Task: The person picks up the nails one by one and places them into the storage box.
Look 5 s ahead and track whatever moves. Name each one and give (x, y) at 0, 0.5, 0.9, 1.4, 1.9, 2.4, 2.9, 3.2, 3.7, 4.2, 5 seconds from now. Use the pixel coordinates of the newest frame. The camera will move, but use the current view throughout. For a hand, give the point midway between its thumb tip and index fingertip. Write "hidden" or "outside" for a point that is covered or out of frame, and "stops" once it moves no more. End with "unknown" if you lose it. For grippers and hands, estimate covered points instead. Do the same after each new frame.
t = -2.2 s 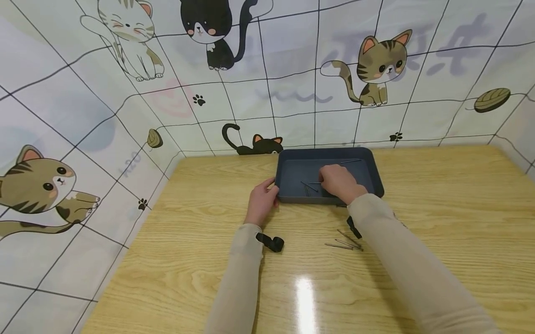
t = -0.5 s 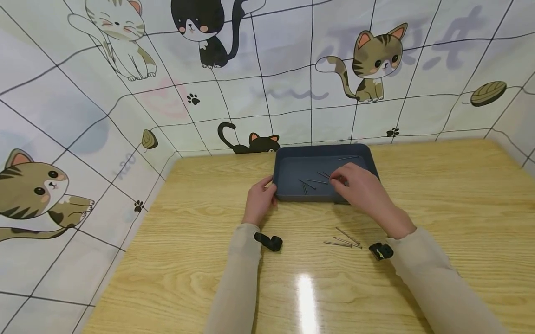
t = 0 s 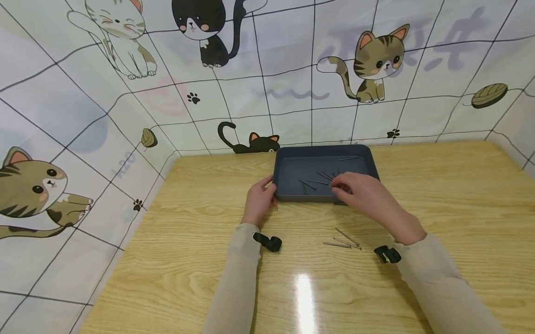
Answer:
dark metal nail: (346, 236) (346, 236) (346, 236) (346, 236) (350, 238) hidden hidden hidden (345, 232) (334, 220) (324, 207)
right hand: (336, 191) (333, 205) (337, 219) (341, 231) (344, 232) (345, 231) (342, 229) (343, 228) (337, 225) (331, 216) (327, 204)

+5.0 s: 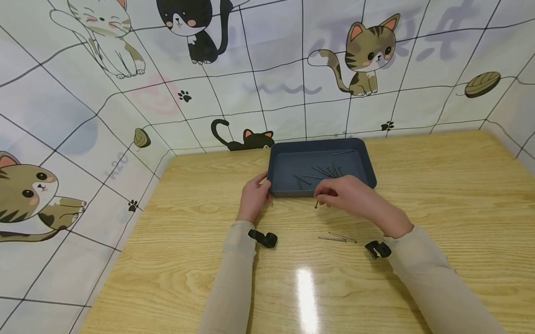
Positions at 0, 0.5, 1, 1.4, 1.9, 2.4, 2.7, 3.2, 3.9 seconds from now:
dark metal nail: (318, 202) (313, 197) (313, 183) (316, 172) (313, 169) (307, 170) (306, 169) (306, 169) (306, 174)
right hand: (320, 200) (320, 195) (319, 185) (324, 176) (320, 170) (317, 177) (317, 177) (317, 177) (324, 180)

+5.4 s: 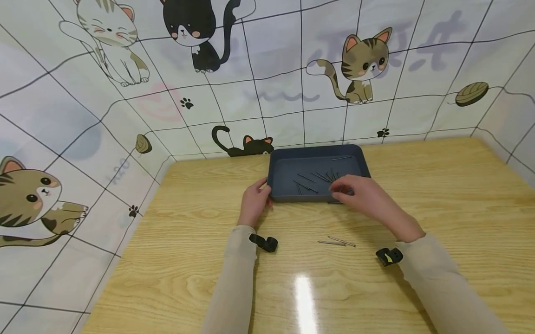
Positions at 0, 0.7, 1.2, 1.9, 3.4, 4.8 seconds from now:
steel nail: (342, 241) (342, 241) (342, 241) hidden (345, 238) (321, 172)
right hand: (335, 193) (335, 212) (336, 235) (338, 242) (335, 235) (325, 175)

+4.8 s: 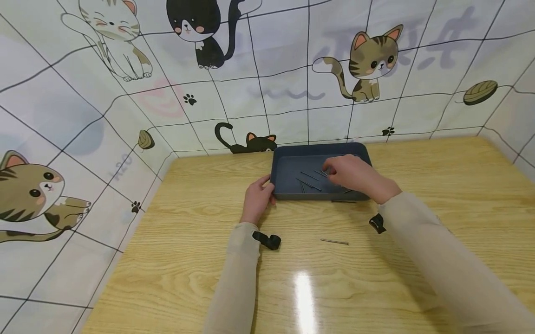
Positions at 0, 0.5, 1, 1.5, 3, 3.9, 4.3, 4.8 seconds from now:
right hand: (329, 175) (328, 177) (325, 181) (324, 182) (327, 180) (325, 202) (328, 222) (336, 236)

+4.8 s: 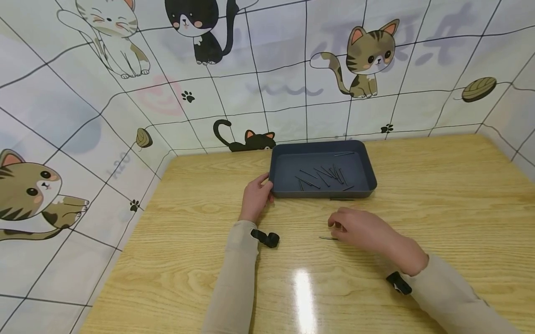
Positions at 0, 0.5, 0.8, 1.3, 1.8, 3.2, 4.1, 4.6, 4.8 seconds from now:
long steel nail: (331, 238) (331, 238) (330, 238) (330, 238) (329, 238) (314, 169) (310, 164) stops
right hand: (336, 230) (336, 236) (336, 239) (339, 242) (337, 240) (321, 172) (319, 163) stops

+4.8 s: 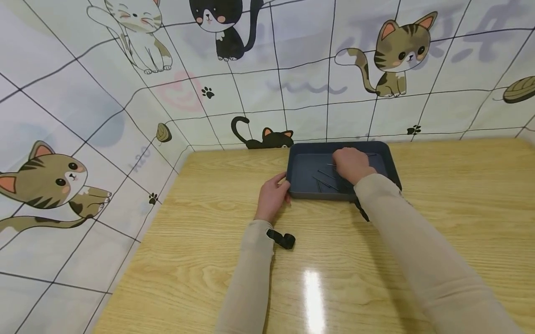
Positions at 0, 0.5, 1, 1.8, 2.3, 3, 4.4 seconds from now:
dark metal nail: (363, 203) (363, 203) (363, 203) (363, 203) (363, 203) (363, 203) (362, 215)
right hand: (341, 165) (340, 166) (340, 166) (351, 177) (360, 193) (361, 204) (367, 218)

